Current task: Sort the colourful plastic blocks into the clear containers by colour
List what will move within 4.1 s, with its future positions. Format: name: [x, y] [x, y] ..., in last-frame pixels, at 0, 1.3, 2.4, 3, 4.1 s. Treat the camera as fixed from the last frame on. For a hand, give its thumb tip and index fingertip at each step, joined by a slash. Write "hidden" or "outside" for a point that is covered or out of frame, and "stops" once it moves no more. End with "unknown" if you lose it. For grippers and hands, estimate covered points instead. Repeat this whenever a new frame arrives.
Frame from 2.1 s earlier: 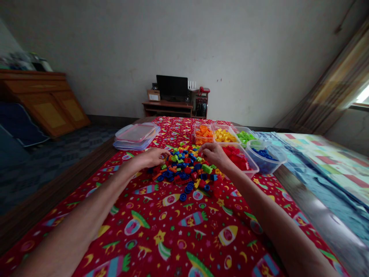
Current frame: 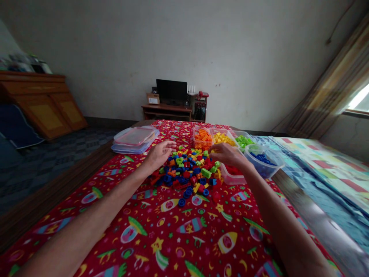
pile of mixed colourful plastic blocks: [186, 172] [194, 166] [193, 172] stops
left hand: [173, 149]/[177, 145] [178, 151]/[181, 149] [181, 162]/[185, 156] [181, 164]/[185, 159] [183, 161]/[184, 155]
right hand: [211, 154]/[207, 155] [180, 190]/[178, 185] [213, 154]/[209, 144] [234, 124]/[229, 118] [207, 157]/[199, 156]

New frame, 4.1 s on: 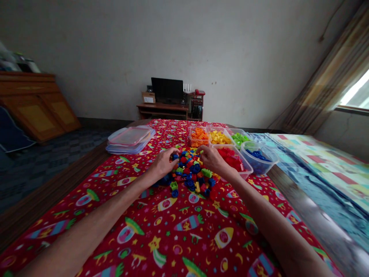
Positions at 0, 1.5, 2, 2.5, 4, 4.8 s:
small bunch of blue blocks: [175, 157] [234, 135] hidden hidden hidden hidden
left hand: [179, 160]/[180, 154] [184, 155]/[187, 143] [166, 154]/[167, 143] [162, 151]/[165, 151] [174, 164]/[177, 159] [177, 158]/[178, 154]
right hand: [203, 155]/[195, 154] [226, 136]/[226, 137] [260, 134]/[259, 135] [158, 217]/[155, 208] [198, 169]/[198, 170] [208, 153]/[204, 153]

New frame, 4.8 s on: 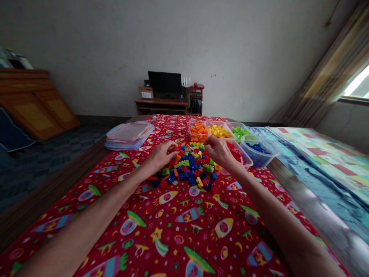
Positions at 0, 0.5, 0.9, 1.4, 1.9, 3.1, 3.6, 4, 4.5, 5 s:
left hand: [177, 153]/[177, 149] [181, 158]/[179, 155] [183, 152]/[180, 149] [193, 153]/[188, 152] [177, 145]/[176, 148] [177, 152]/[177, 154] [179, 153]/[181, 150] [191, 172]/[193, 166] [177, 158]/[180, 156] [175, 157]/[179, 157]
right hand: [208, 147]/[203, 147] [202, 152]/[196, 152] [189, 159]/[187, 147] [185, 160]/[180, 154] [218, 131]/[217, 139] [244, 131]/[242, 130] [222, 137]/[219, 142] [203, 164]/[196, 165] [193, 169]/[189, 167] [192, 166]/[188, 168]

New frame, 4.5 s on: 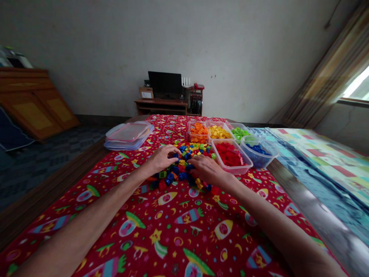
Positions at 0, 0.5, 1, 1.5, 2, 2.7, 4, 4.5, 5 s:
handful of blue blocks: hidden hidden hidden [200, 162] [203, 163] [196, 169] hidden hidden hidden
left hand: [177, 159]/[180, 156] [175, 158]/[179, 158] [175, 160]/[177, 160] [181, 170]/[180, 169] [177, 166]/[173, 166] [193, 162]/[199, 148] [171, 147]/[174, 144] [159, 201]/[160, 166] [192, 173]/[190, 152]
right hand: [193, 169]/[189, 167] [192, 166]/[188, 168] [189, 177]/[183, 177] [194, 153]/[192, 156] [198, 146]/[196, 154] unknown

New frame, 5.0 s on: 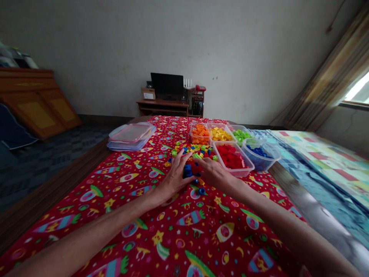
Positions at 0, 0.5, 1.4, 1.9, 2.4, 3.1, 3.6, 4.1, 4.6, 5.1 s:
handful of green blocks: hidden hidden [175, 164] [175, 161] [188, 165] [220, 139] hidden hidden hidden hidden
left hand: [193, 175]/[192, 154] [183, 148]/[183, 150] [176, 169]/[180, 165] [182, 163]/[182, 162] [188, 158]/[189, 148] [179, 149]/[182, 148] [173, 151]/[179, 150] [176, 160]/[178, 153] [176, 161]/[181, 154] [176, 162]/[182, 158]
right hand: [204, 172]/[193, 159] [205, 153]/[200, 151] [201, 155]/[194, 151] [199, 165]/[191, 159] [184, 170]/[180, 158] [216, 141]/[215, 139] [241, 118]/[239, 118] [203, 149]/[199, 150] [199, 165]/[191, 164] [191, 172]/[185, 171]

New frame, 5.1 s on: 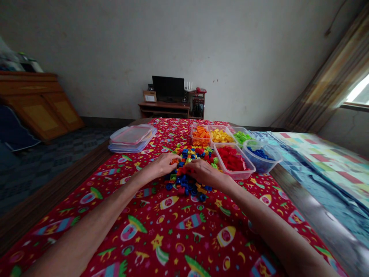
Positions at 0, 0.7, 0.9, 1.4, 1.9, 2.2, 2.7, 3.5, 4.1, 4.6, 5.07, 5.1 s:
handful of red blocks: hidden hidden hidden [191, 158] [225, 140] hidden hidden hidden hidden hidden hidden hidden
small bunch of orange blocks: hidden hidden hidden hidden hidden hidden hidden [176, 165] [177, 166] [184, 166] [180, 163] [180, 162]
left hand: [176, 164]/[183, 160] [181, 167]/[186, 162] [181, 167]/[186, 162] [192, 162]/[192, 145] [180, 153]/[183, 152] [175, 157]/[178, 156] [175, 164]/[181, 158] [181, 171]/[179, 164] [178, 169]/[182, 167] [183, 171]/[189, 168] [186, 167]/[184, 166] [187, 166]/[184, 166]
right hand: [191, 174]/[185, 174] [189, 171]/[191, 170] [189, 175]/[191, 175] [191, 153]/[191, 158] [222, 144]/[221, 142] [231, 143]/[229, 140] [203, 167]/[199, 168] [203, 168]/[195, 164] [198, 172]/[195, 175] [197, 166]/[195, 164] stops

